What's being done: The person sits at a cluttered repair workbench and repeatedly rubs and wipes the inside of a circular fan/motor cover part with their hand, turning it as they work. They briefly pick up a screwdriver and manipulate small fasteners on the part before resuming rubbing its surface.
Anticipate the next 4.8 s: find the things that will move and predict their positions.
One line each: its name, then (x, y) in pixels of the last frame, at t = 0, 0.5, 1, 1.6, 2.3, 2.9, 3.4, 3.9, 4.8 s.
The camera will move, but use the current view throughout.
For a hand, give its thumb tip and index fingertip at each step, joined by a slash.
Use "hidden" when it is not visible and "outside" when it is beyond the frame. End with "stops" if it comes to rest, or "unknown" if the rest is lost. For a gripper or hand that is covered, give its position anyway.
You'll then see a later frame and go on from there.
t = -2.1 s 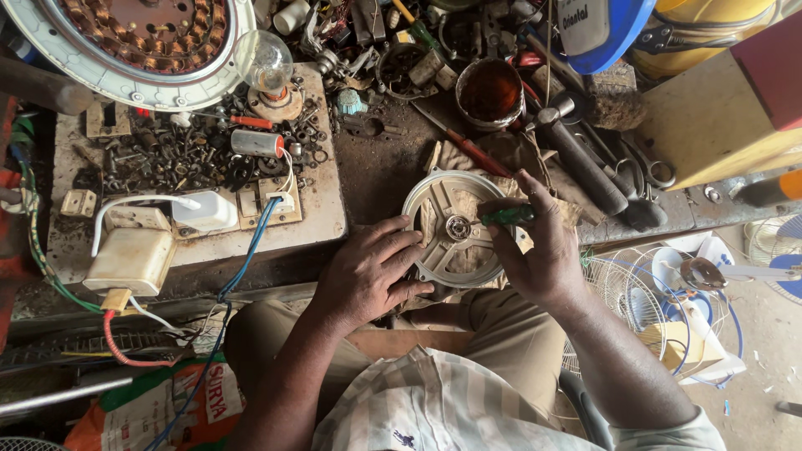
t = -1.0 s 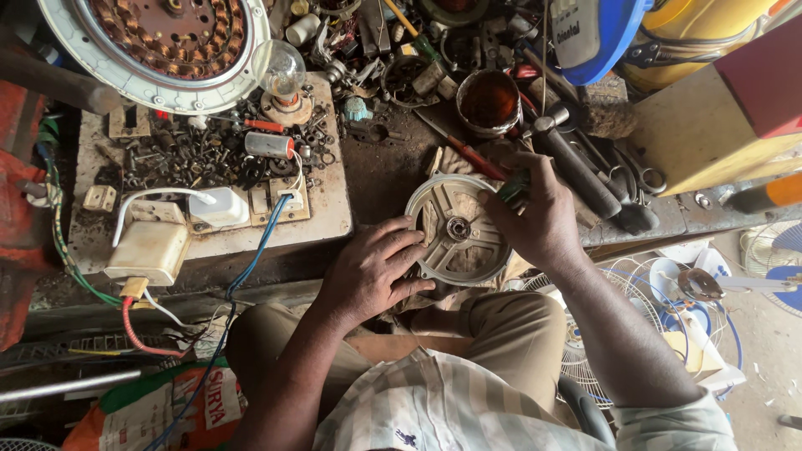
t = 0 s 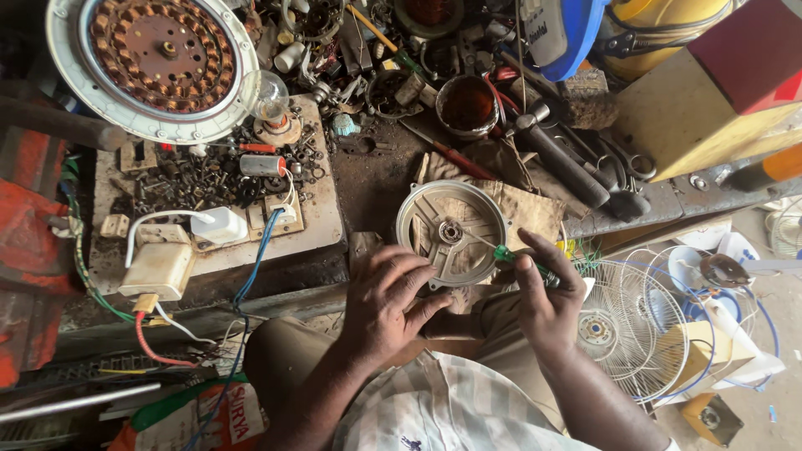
small green-handled screwdriver: (500, 253) (458, 250) hidden hidden hidden hidden hidden hidden (339, 265)
left hand: (452, 300)/(432, 270) (446, 246)/(454, 242) (448, 249)/(452, 227) (423, 222)/(415, 223) (393, 233)/(385, 232) (393, 241)/(386, 238) (390, 247)/(384, 243) (401, 244)/(390, 244) (384, 254)/(359, 271)
right hand: (521, 260)/(523, 235) (484, 262)/(521, 210) (459, 279)/(457, 236) (519, 258)/(507, 228) (492, 206)/(498, 185) (482, 216)/(490, 198) (480, 216)/(487, 199) (479, 214)/(487, 198) (478, 221)/(486, 205)

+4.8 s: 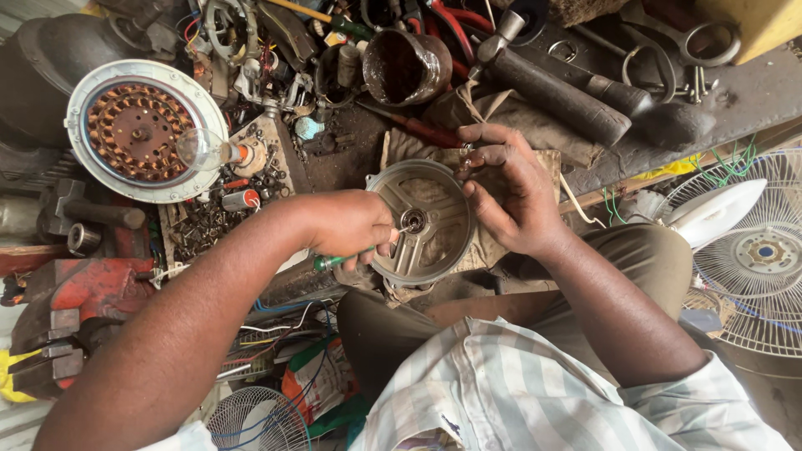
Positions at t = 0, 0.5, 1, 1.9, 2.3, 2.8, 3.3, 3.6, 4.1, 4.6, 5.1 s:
small green-handled screwdriver: (351, 254) (420, 225) (423, 221) (430, 215) (433, 218) (428, 212) (426, 212) (427, 208) (357, 142) (368, 146) (377, 141)
left hand: (393, 234)/(377, 254) (416, 226)/(407, 228) (434, 218)/(420, 224) (427, 219)/(418, 218) (432, 216)/(419, 217) (418, 215)/(412, 213) (420, 218)/(417, 211) (426, 221)/(423, 208) (355, 156)/(351, 148) (371, 135)/(366, 150) (381, 150)/(364, 130)
right hand: (469, 185)/(471, 165) (473, 210)/(461, 208) (474, 213)/(457, 217) (476, 207)/(461, 208) (472, 208)/(464, 215) (480, 206)/(472, 212) (482, 205)/(461, 202) (483, 209)/(466, 212) (477, 201)/(468, 203) (481, 195)/(470, 198) (488, 192)/(474, 188)

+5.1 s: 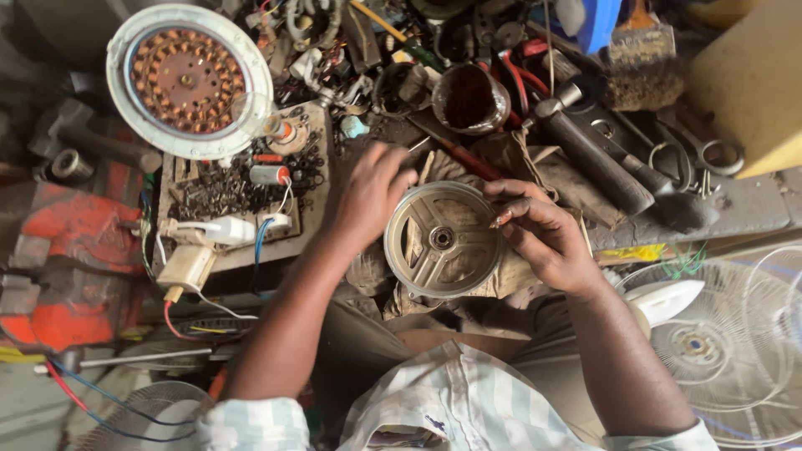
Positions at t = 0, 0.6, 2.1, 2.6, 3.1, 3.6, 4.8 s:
left hand: (419, 168)/(407, 146) (452, 285)/(420, 214) (452, 281)/(416, 211) (456, 281)/(419, 210) (453, 281)/(415, 211) stops
right hand: (508, 231)/(498, 224) (465, 292)/(465, 219) (471, 301)/(481, 220) (465, 302)/(476, 229) (469, 301)/(473, 224) (484, 303)/(480, 231) (481, 290)/(483, 217)

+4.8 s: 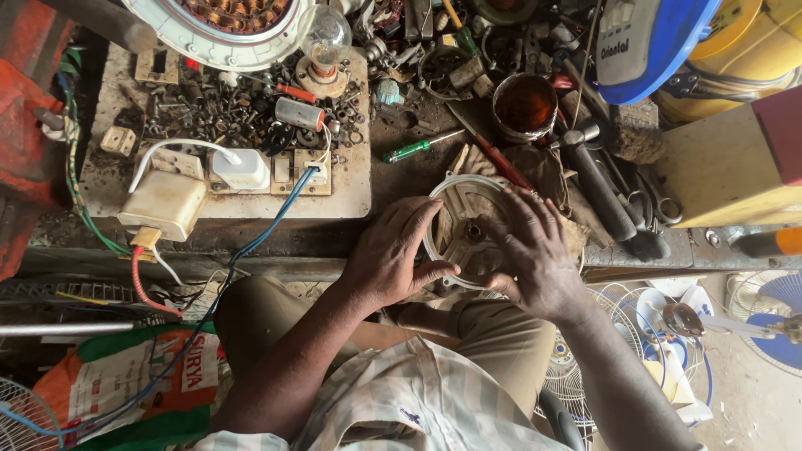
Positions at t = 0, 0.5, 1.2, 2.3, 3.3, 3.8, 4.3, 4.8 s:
left hand: (460, 271)/(436, 197) (460, 275)/(437, 200) (460, 272)/(436, 200) (459, 273)/(436, 201) (457, 290)/(438, 202) stops
right hand: (485, 283)/(487, 216) (481, 288)/(482, 231) (481, 278)/(482, 223) (488, 284)/(477, 228) (500, 273)/(494, 213) (475, 279)/(468, 223) (511, 270)/(494, 221) (461, 292)/(474, 224)

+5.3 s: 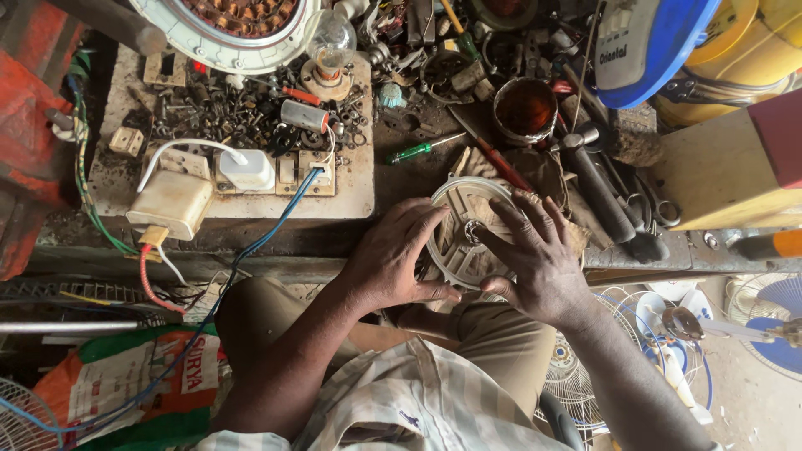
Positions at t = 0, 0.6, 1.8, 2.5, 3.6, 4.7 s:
right hand: (476, 289)/(478, 230) (489, 287)/(478, 240) (471, 279)/(465, 235) (474, 291)/(480, 227) (501, 271)/(490, 232) (467, 246)/(461, 220)

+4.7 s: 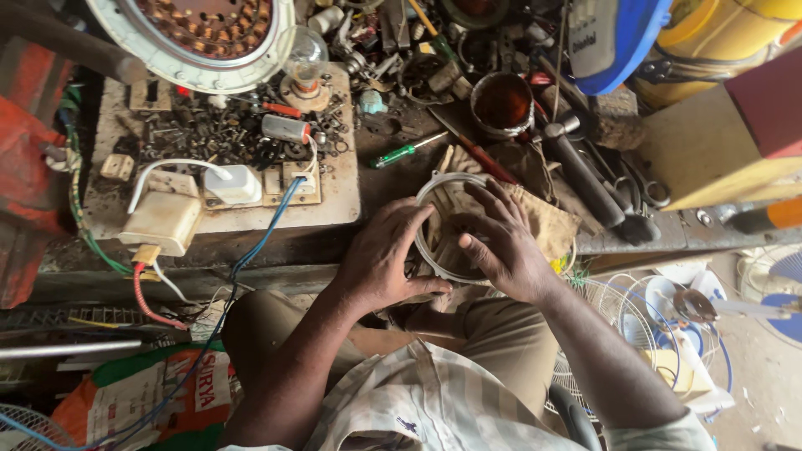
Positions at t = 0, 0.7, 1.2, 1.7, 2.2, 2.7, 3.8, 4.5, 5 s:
round metal fan motor cover: (464, 227) (465, 227) (466, 229) (456, 227) (437, 218) (446, 212) (467, 223) (481, 223) (477, 217)
left hand: (448, 290)/(427, 203) (450, 290)/(430, 205) (446, 293)/(426, 208) (434, 289)/(414, 208) (413, 269)/(398, 202) (423, 260)/(409, 191) (444, 281)/(427, 204) (471, 289)/(460, 217) (456, 268)/(444, 201)
right hand: (458, 242)/(452, 217) (459, 251)/(471, 209) (490, 259)/(490, 205) (470, 266)/(482, 205) (478, 253)/(494, 183) (642, 205)/(561, 149) (562, 187)/(576, 157) (590, 172)/(608, 142) (585, 154)/(628, 127)

